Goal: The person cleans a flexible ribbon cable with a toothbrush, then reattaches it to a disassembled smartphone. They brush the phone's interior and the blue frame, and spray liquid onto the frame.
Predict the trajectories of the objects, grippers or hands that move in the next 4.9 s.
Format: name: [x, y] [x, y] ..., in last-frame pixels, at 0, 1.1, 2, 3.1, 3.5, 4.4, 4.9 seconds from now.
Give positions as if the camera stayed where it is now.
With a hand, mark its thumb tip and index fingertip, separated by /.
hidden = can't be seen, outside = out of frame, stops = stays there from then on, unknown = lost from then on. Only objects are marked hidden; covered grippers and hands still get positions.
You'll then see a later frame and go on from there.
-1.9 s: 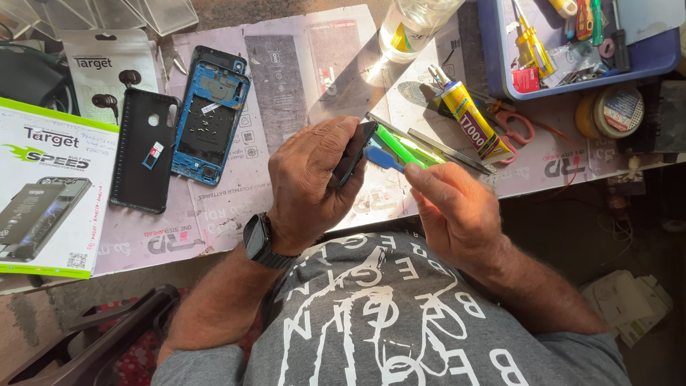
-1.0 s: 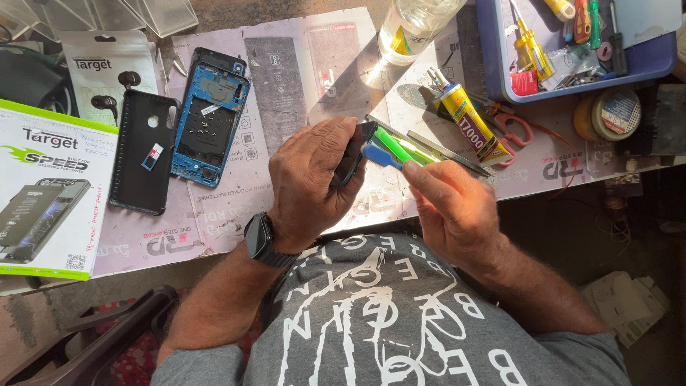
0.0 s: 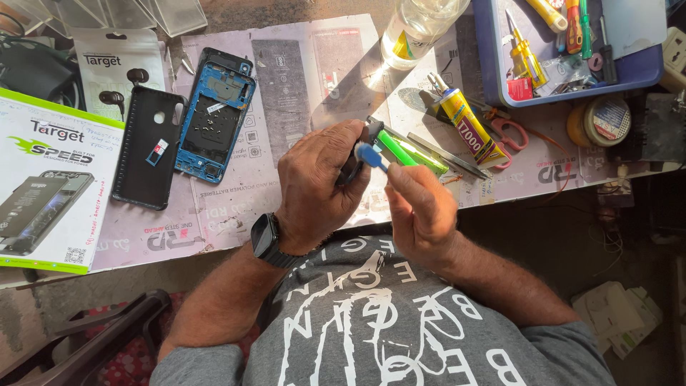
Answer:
blue toothbrush: [389, 172] [405, 156] [403, 160] [400, 165] stops
right hand: [390, 185]/[396, 163] [405, 178]/[412, 154] [402, 177]/[406, 156] [412, 186]/[404, 161] stops

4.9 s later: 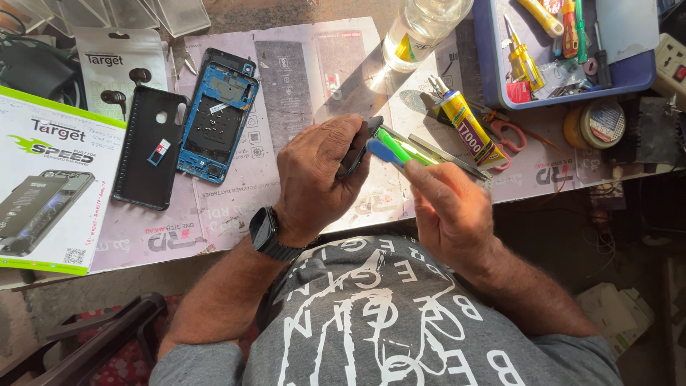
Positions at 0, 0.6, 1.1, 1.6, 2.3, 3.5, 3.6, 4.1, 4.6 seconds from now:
disassembled smartphone with orange ribbon cable: [359, 148] [360, 148] [356, 146] [338, 171] [336, 192] [328, 167] [329, 164] [326, 163] [331, 168]
blue toothbrush: [403, 168] [398, 172] [403, 156] [398, 141] [395, 162] [412, 206] [405, 213] [390, 209] [360, 159]
left hand: [371, 146]/[360, 120] [371, 152]/[360, 120] [372, 146]/[359, 116] [328, 141]/[360, 134] [341, 165]/[366, 149] [273, 123]/[343, 121] [266, 115]/[340, 116] [257, 119]/[338, 115] [262, 120]/[365, 133]
right hand: [411, 184]/[407, 159] [409, 182]/[406, 162] [410, 170]/[409, 148] [412, 158]/[404, 134] [412, 166]/[396, 159] [423, 210]/[416, 201] [417, 215]/[409, 207] [406, 211]/[395, 200] [392, 169]/[349, 159]

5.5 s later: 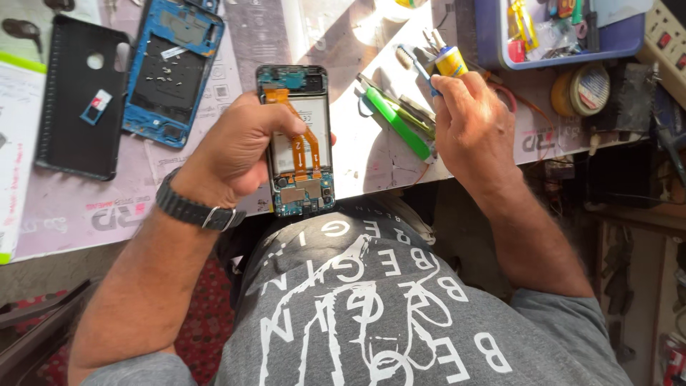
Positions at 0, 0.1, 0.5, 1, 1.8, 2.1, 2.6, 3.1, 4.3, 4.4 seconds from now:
disassembled smartphone with orange ribbon cable: [296, 139] [303, 143] [313, 160] [327, 130] [315, 151] [311, 134] [294, 103] [275, 103] [267, 103] [265, 103]
blue toothbrush: [433, 86] [428, 92] [433, 98] [440, 107] [440, 107] [440, 107] [445, 104] [400, 159] [398, 159] [407, 154]
left hand: [299, 121]/[314, 113] [306, 127]/[310, 120] [326, 155]/[338, 134] [274, 127]/[287, 108] [276, 137]/[285, 104] [243, 88]/[277, 78] [308, 132]/[316, 59] [286, 121]/[292, 49] [280, 119]/[283, 51] [280, 119]/[285, 52]
right hand: [437, 101]/[438, 85] [431, 99]/[429, 83] [353, 128]/[338, 100] [386, 134]/[383, 115] [386, 178]/[368, 128] [376, 171]/[365, 131] [445, 120]/[455, 110] [410, 168]/[414, 148] [402, 167]/[405, 149] [403, 166]/[408, 151]

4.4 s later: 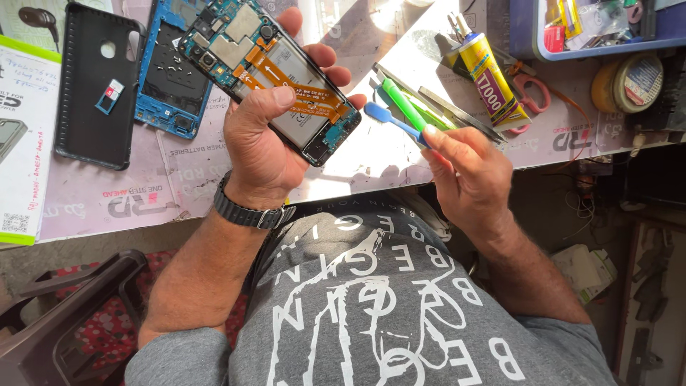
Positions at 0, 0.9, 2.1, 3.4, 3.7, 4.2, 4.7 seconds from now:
disassembled smartphone with orange ribbon cable: [270, 78] [280, 77] [322, 115] [326, 119] stops
blue toothbrush: [421, 137] [395, 159] [454, 93] [454, 93] hidden hidden hidden
blue phone frame: [175, 71] [175, 71] [175, 71] [175, 71] [175, 71] [175, 71] [212, 35]
left hand: [287, 97]/[295, 25] [300, 95]/[304, 25] [324, 114]/[319, 75] [176, 123]/[143, 103] [138, 108]/[120, 90] [193, 114]/[146, 85] [252, 98]/[198, 56]
right hand: [417, 152]/[423, 135] [404, 167]/[401, 148] [357, 105]/[352, 89] [367, 112]/[377, 48] [351, 106]/[349, 59] [311, 37]/[307, 8] outside

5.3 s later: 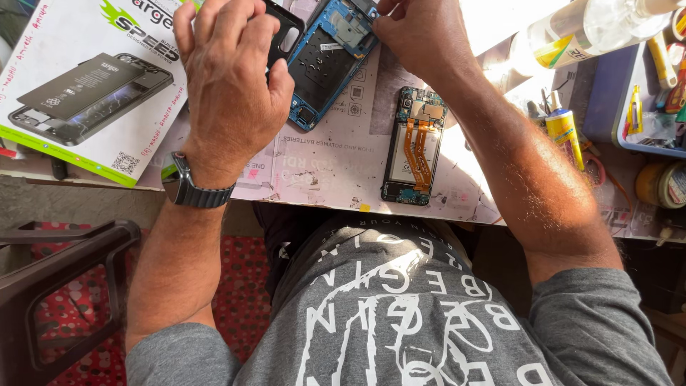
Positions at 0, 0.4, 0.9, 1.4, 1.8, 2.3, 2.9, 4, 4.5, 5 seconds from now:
blue phone frame: [330, 62] [325, 61] [330, 54] [333, 55] [338, 54] [342, 55] [353, 62] [355, 68] [349, 68] [377, 59]
left hand: [272, 62]/[273, 30] [268, 87]/[280, 69] [289, 90]/[293, 78] [270, 88]/[281, 74] [255, 88]/[266, 73] [264, 87]/[270, 65] [326, 61]/[320, 36] [337, 12]/[335, 12] [331, 19]/[329, 19] [365, 107]/[341, 77]
right hand: [375, 20]/[380, 12] [379, 13]/[381, 19] [382, 21]/[383, 11] [393, 28]/[389, 18] [402, 28]/[401, 16] [408, 28]/[408, 14] [410, 39]/[409, 27] [410, 42]/[408, 28] [407, 44]/[401, 33] [413, 47]/[414, 34]

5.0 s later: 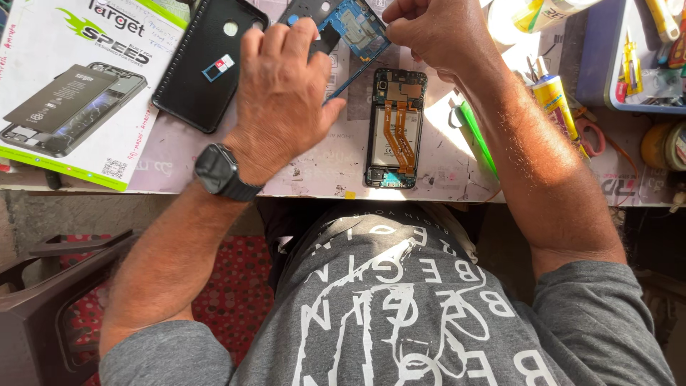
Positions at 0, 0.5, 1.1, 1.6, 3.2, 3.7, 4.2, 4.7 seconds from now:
blue phone frame: [345, 48] [341, 41] [356, 44] [326, 49] [376, 68] [402, 43] [389, 26] [384, 37]
clear spray bottle: [536, 15] [536, 15] [536, 15] [536, 15] [536, 15] [536, 15] [577, 157] [496, 200]
left hand: [343, 99]/[315, 71] [332, 79]/[319, 85] [353, 82]/[337, 31] [309, 63]/[292, 19] [378, 18]/[417, 49] outside/[439, 30] outside outside/[417, 13]
right hand: [389, 32]/[389, 19] [392, 22]/[391, 13] [549, 104]/[573, 90] [529, 97]/[561, 71] [485, 32]/[497, 37] [545, 22]/outside [564, 201]/[642, 101] [479, 239]/[527, 169]

